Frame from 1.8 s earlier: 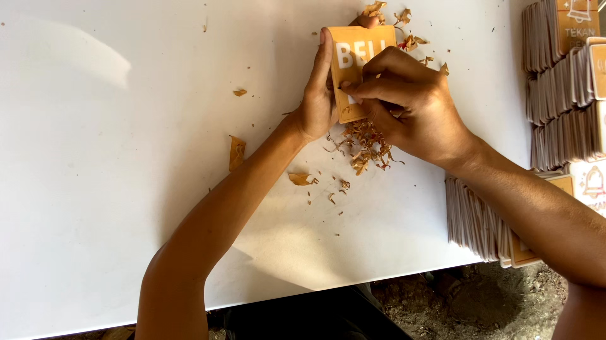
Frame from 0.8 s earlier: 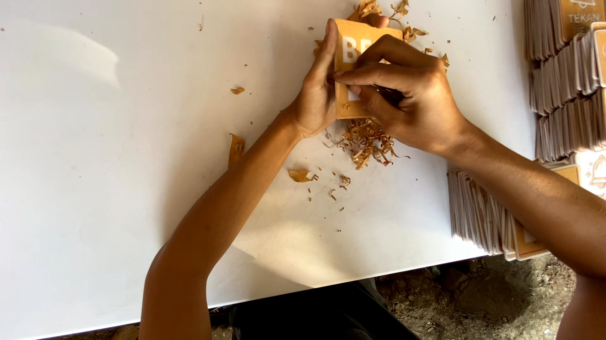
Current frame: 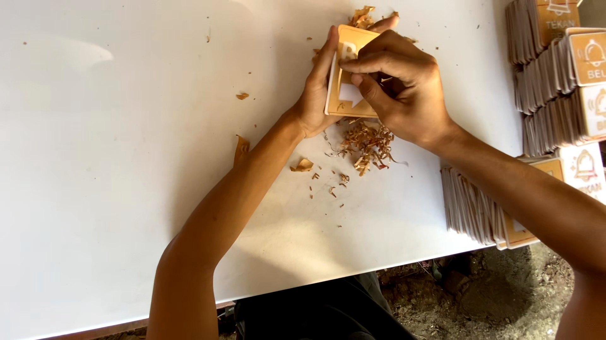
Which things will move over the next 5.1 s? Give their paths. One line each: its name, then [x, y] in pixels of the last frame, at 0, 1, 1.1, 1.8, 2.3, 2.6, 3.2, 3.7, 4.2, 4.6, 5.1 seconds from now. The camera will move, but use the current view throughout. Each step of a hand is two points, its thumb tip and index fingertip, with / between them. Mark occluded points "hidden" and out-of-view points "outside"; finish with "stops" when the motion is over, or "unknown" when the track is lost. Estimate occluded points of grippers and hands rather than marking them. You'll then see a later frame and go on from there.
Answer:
orange BELL arrow sign: [360, 74] [369, 74] [370, 73] [352, 59] [353, 64] [361, 72] [359, 74] [340, 54] [320, 48] [329, 52] [327, 52]
metal pen-like craft knife: [388, 80] [487, 61] [498, 67] [580, 105] [476, 123] [460, 41] [444, 44] [439, 88] [469, 126] [415, 137] [376, 116]
thin peeled strip of brown film: hidden [436, 42] [447, 45] [535, 58] [457, 47] [416, 41] [392, 46] [411, 87] [421, 149] [391, 142] hidden
left hand: [334, 27]/[391, 23] [338, 27]/[401, 26] [337, 27]/[400, 26] [315, 21]/[381, 9] [305, 25]/[380, 8] [322, 27]/[394, 24] [320, 28]/[393, 35] [291, 25]/outside [266, 47]/outside [277, 45]/outside [275, 39]/outside
right hand: [353, 70]/[345, 66] [485, 63]/[485, 53] [498, 73]/[500, 58] [591, 116]/[590, 98] [451, 127]/[429, 91] [428, 52]/[425, 36] [421, 52]/[417, 35] [430, 90]/[425, 78] [437, 142]/[440, 139] [400, 145]/[395, 145] [373, 127]/[346, 126]

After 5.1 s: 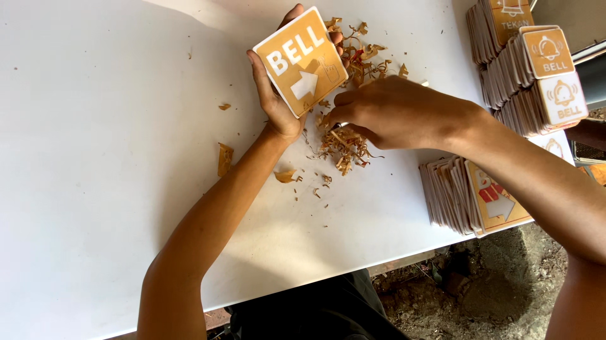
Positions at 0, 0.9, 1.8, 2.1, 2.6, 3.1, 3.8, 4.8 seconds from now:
orange BELL arrow sign: [300, 62] [294, 62] [296, 61] [297, 60] [298, 62] [328, 82] [318, 73] [330, 85]
metal pen-like craft knife: [352, 119] [333, 94] [365, 92] [380, 65] [388, 55] [378, 40] [402, 25] [366, 84]
left hand: [250, 53]/[299, 12] [247, 53]/[295, 10] [243, 51]/[292, 7] [246, 51]/[290, 7] [248, 50]/[298, 9] [285, 48]/[356, 44] [268, 43]/[348, 39] [299, 37]/[364, 46]
right hand: [350, 129]/[325, 130] [330, 113]/[301, 99] [351, 123]/[332, 19] [372, 95]/outside [367, 87]/outside [364, 99]/outside [379, 68]/outside [346, 115]/[318, 110]

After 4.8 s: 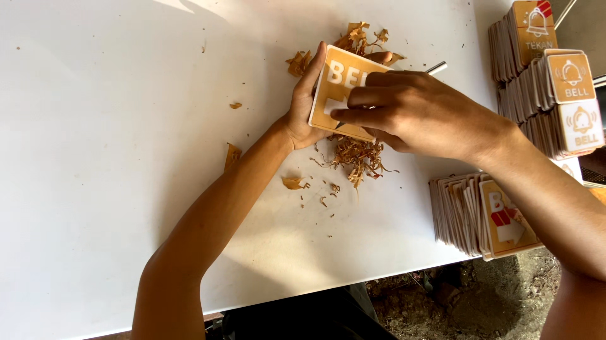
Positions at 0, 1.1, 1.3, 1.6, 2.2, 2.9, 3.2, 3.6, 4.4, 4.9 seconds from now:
orange BELL arrow sign: [350, 94] [357, 96] [356, 98] [357, 98] [356, 101] [356, 109] stops
metal pen-like craft knife: [388, 96] [404, 107] [403, 110] [401, 111] [398, 115] [393, 123] [392, 126] [391, 127] [374, 138] [399, 125]
left hand: [324, 43]/[389, 57] [330, 47]/[378, 64] [330, 48]/[371, 70] [332, 51]/[374, 70] [334, 50]/[390, 73] [340, 57]/[378, 86] [348, 59]/[381, 96] [350, 56]/[400, 88] [350, 55]/[402, 87] [347, 62]/[383, 98]
right hand: [364, 126]/[336, 119] [378, 134]/[375, 132] [377, 137]/[374, 136] [375, 139]/[370, 137] [373, 146]/[366, 139] [371, 143]/[364, 146] [373, 145]/[360, 148] [368, 148]/[357, 150] [363, 148]/[350, 137] [379, 126]/[379, 129]

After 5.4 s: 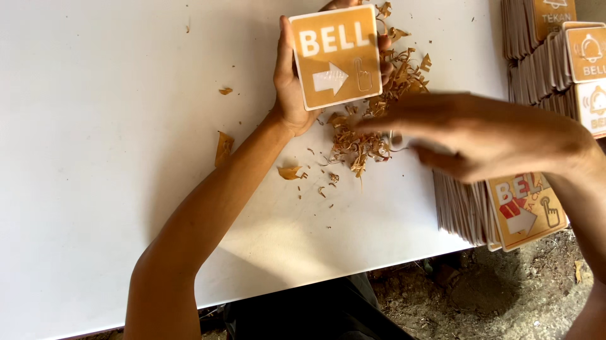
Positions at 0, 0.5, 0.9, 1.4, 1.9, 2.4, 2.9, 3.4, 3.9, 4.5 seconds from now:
orange BELL arrow sign: [337, 57] [315, 49] [308, 47] [313, 47] [332, 52] [382, 84] outside [509, 200] [516, 198] [514, 203]
metal pen-like craft knife: [404, 82] [407, 58] [388, 57] [405, 37] [426, 10] [574, 82] outside hidden hidden [543, 224]
left hand: [282, 24]/[354, 2] [252, 33]/outside [245, 33]/outside [249, 31]/outside [313, 58]/outside [379, 120]/[373, 18] [457, 187]/[477, 110] [499, 218]/[533, 173] [510, 231]/[570, 159] [572, 200]/[586, 169]
right hand: [423, 146]/[355, 132] [384, 71]/[388, 82] [379, 66]/[399, 72] [372, 47]/[386, 66] [377, 93]/[397, 13] [410, 149]/[487, 86] [578, 204]/outside [492, 233]/[571, 196] [484, 227]/[565, 203] [484, 230]/[552, 217]

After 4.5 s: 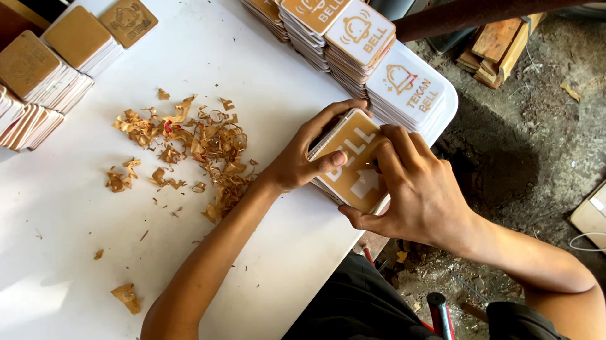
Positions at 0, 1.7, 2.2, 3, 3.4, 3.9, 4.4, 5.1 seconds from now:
metal pen-like craft knife: [375, 166] hidden [2, 13] [56, 227] [56, 224] [83, 236] [90, 49] outside
small brown paper-covered sign: hidden hidden [26, 51] [70, 267] [62, 249] [58, 261] [87, 65] [121, 7]
small brown paper-covered sign: hidden hidden hidden [57, 268] [43, 255] [84, 269] [92, 275] outside
left hand: [345, 155]/[362, 104] [240, 301]/[224, 314] [216, 319]/[191, 334] [44, 306]/[77, 237] [42, 282]/[70, 223] [27, 309]/[55, 225] [19, 315]/[57, 228] outside
right hand: [340, 207]/[377, 155] [24, 81]/[28, 42] [47, 73]/[23, 32] [78, 275]/[54, 252] [100, 282]/[37, 234] [95, 295]/[63, 247] [96, 100]/[88, 49] [138, 26]/outside

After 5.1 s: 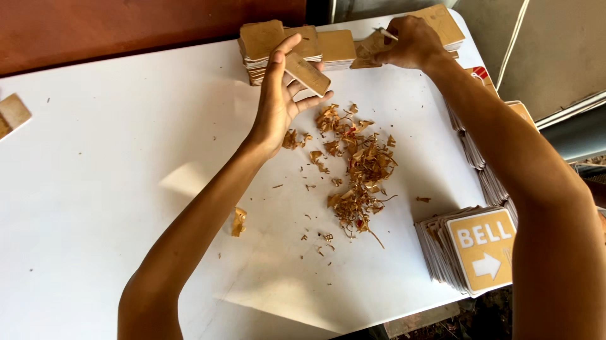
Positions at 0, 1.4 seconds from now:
metal pen-like craft knife: [389, 35] [323, 16]
small brown paper-covered sign: [307, 74] [313, 28]
left hand: [278, 55]/[301, 38] [285, 144]/[303, 155]
right hand: [372, 62]/[387, 47] [293, 34]/[312, 19]

